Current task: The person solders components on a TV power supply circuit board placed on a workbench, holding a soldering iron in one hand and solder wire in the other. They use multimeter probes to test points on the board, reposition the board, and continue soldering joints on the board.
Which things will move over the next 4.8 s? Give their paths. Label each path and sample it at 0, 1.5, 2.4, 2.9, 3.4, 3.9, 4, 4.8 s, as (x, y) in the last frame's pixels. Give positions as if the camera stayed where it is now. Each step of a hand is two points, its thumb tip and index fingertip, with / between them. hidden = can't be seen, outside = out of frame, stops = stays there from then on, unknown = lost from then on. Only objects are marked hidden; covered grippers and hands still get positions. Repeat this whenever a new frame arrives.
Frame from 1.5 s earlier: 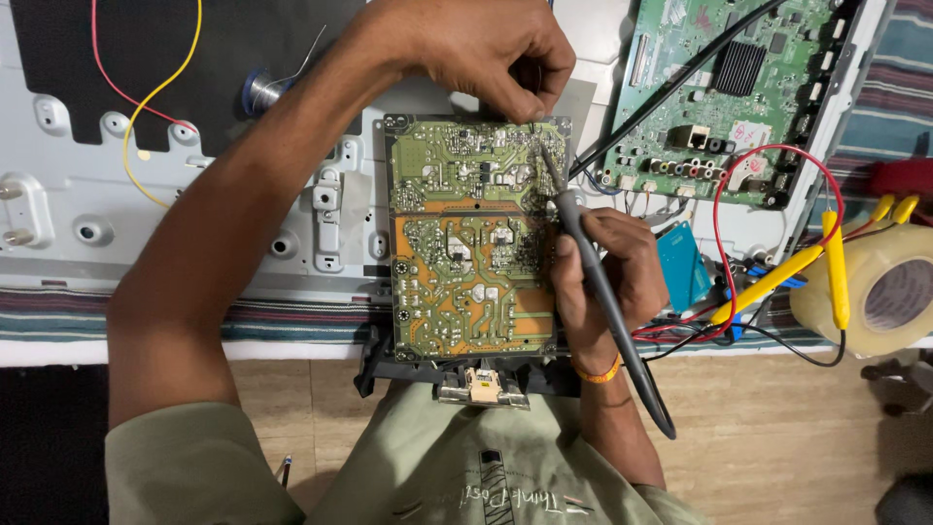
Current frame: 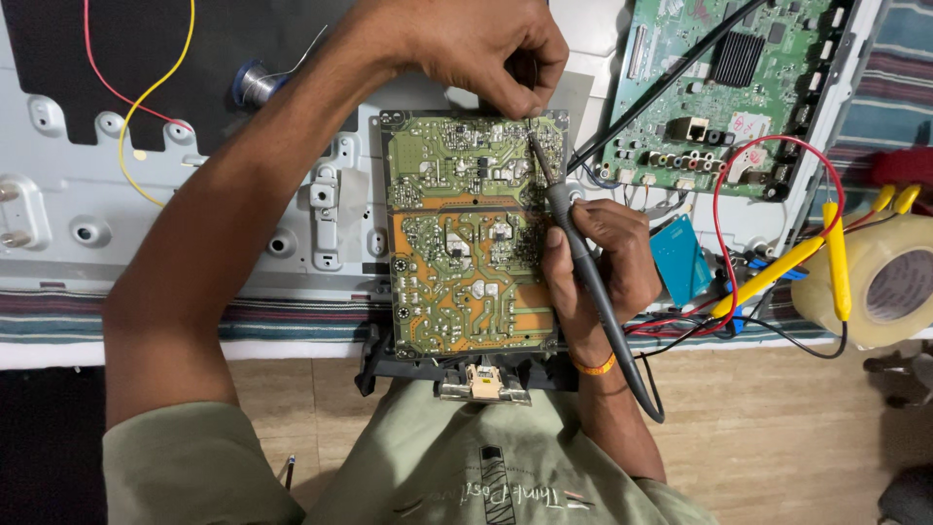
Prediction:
right hand: (561, 224)/(581, 216) (560, 221)/(580, 213) (569, 227)/(592, 215) (563, 221)/(584, 213) (562, 221)/(582, 213) (561, 220)/(580, 212) (563, 222)/(584, 214) (577, 227)/(602, 214)

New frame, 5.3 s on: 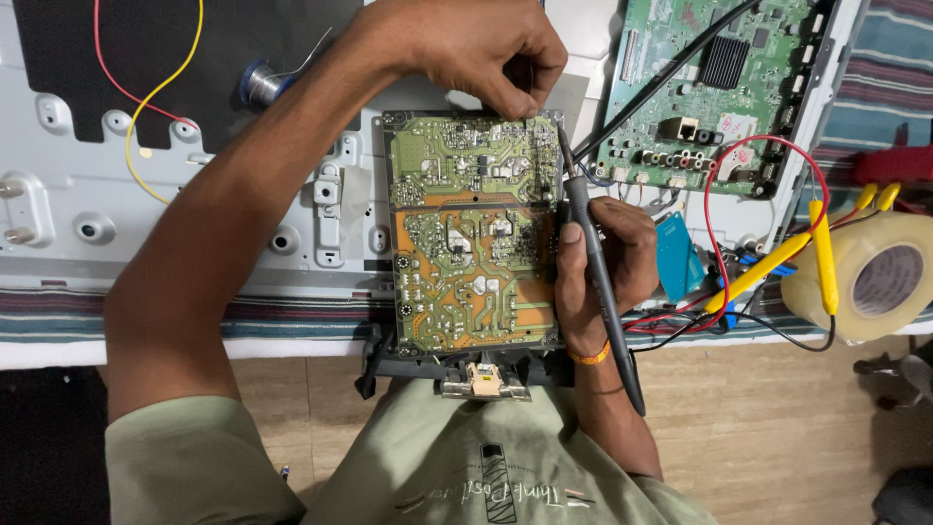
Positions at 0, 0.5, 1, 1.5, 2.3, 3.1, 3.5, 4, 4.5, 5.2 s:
grey soldering iron: (595, 258) (596, 258) (621, 259) (735, 294) (715, 303) (705, 293) (699, 300) (649, 292) (630, 279) (618, 263)
thin red wire: (108, 73) (108, 73) (108, 73) (108, 73) (108, 73) (135, 84) (228, 12) outside outside (364, 40)
thin black wire: (532, 73) (532, 74) (529, 65) (469, 26) stops
left hand: (529, 115)/(520, 105) (530, 118)/(521, 105) (526, 105)/(528, 93) (572, 75)/outside outside (115, 57)/(109, 8) (208, 7)/outside (497, 78)/(498, 61) (497, 100)/(507, 83) (491, 121)/(485, 109)
right hand: (575, 225)/(602, 209) (576, 223)/(601, 210) (605, 226)/(629, 212) (735, 268)/(745, 250) (722, 289)/(731, 263) (713, 281)/(718, 249) (702, 279)/(708, 252) (635, 265)/(653, 248) (613, 252)/(634, 238) (594, 237)/(619, 222)

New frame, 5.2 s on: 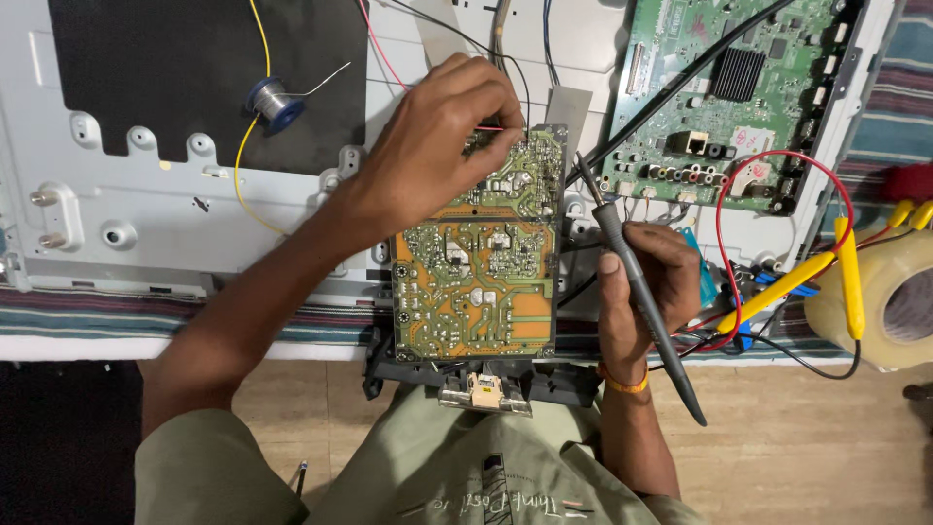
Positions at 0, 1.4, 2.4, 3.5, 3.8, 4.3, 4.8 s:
grey soldering iron: (636, 280) (601, 275) (629, 272) stops
left hand: (508, 137)/(502, 125) (514, 156)/(510, 144) (506, 125)/(492, 123) (508, 123)/(495, 122) (512, 121)/(499, 120) (508, 126)/(497, 121) (507, 129)/(499, 126)
right hand: (611, 253)/(637, 238) (575, 242)/(597, 230) (609, 246)/(631, 230) (611, 240)/(632, 226) stops

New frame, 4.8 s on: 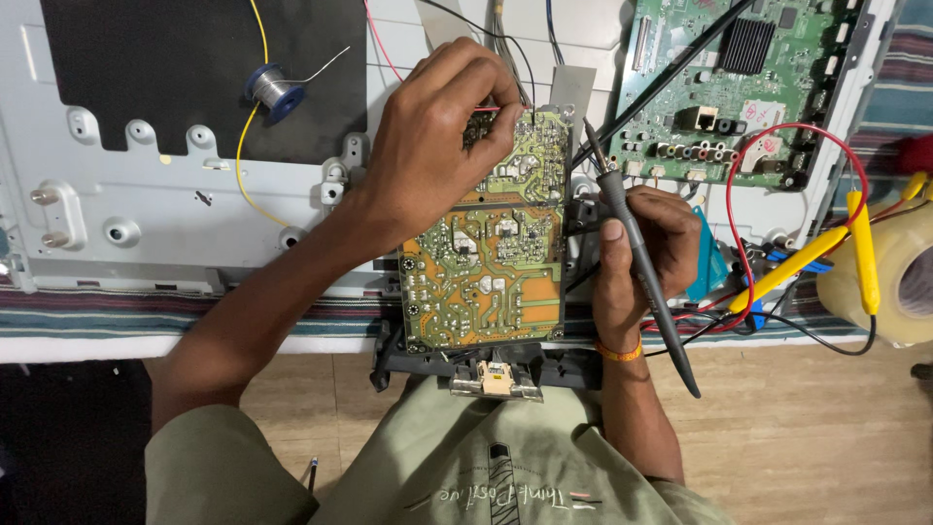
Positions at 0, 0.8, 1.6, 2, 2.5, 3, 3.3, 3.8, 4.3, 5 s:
grey soldering iron: (639, 251) (613, 261) stops
left hand: (510, 111)/(503, 107) (514, 137)/(510, 129) (511, 129)/(511, 122) (513, 135)/(513, 122) stops
right hand: (616, 220)/(639, 207) (585, 225)/(607, 216) (573, 222)/(595, 213) (566, 221)/(587, 213) (565, 220)/(587, 211) (566, 221)/(586, 209) (576, 220)/(597, 208) (568, 219)/(588, 210) (566, 222)/(588, 213) (579, 220)/(600, 208)

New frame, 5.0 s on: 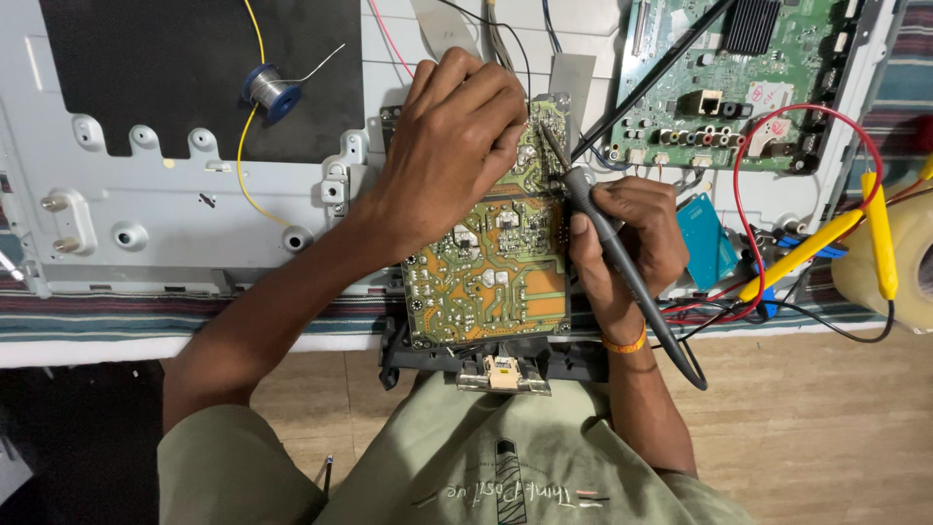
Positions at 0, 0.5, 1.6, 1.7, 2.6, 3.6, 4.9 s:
grey soldering iron: (611, 248) (624, 242) (670, 214) (669, 209) (648, 199) (644, 203) (641, 213)
thin yellow wire: (254, 106) (254, 106) (254, 106) (254, 106) (233, 78) (197, 15) outside
left hand: (512, 130)/(513, 120) (513, 129)/(510, 119) (307, 89)/(300, 65) (263, 70)/(263, 49) (253, 196)/(252, 178) (244, 158)/(229, 147) (495, 18)/(497, 1)
right hand: (582, 210)/(603, 197) (598, 210)/(618, 196) (652, 178)/(669, 159) (651, 176)/(669, 158) (631, 163)/(644, 147) (623, 165)/(634, 146) (624, 179)/(639, 161)

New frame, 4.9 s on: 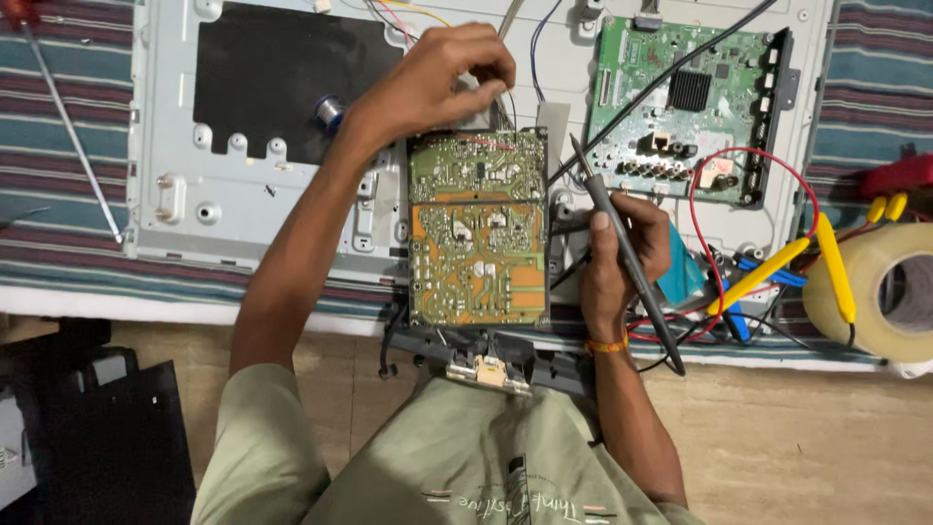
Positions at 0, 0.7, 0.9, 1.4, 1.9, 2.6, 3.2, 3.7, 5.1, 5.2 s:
grey soldering iron: (621, 245) (632, 257) (632, 256) (639, 256) (640, 252) (634, 261) (614, 244) stops
blue solder wire spool: (329, 114) (329, 114) (329, 114) (339, 105) (347, 98) (449, 118) (459, 129) (456, 128) (462, 140) (462, 140)
thin yellow wire: (420, 12) (411, 60) (411, 65) (395, 43) stops
left hand: (501, 88)/(503, 77) (474, 173)/(481, 160) (488, 178)/(494, 168) (442, 90)/(437, 88) (372, 109)/(360, 88) (481, 131)/(471, 121) (485, 146)/(476, 133) (487, 146)/(475, 140) (491, 157)/(483, 146) (491, 158)/(482, 146)
right hand: (605, 214)/(618, 203) (613, 231)/(632, 221) (614, 231)/(633, 221) (622, 229)/(639, 219) (624, 224)/(641, 214) (614, 236)/(633, 226) (580, 221)/(600, 208) (585, 226)/(606, 218) (577, 218)/(593, 214) (574, 218)/(589, 214)

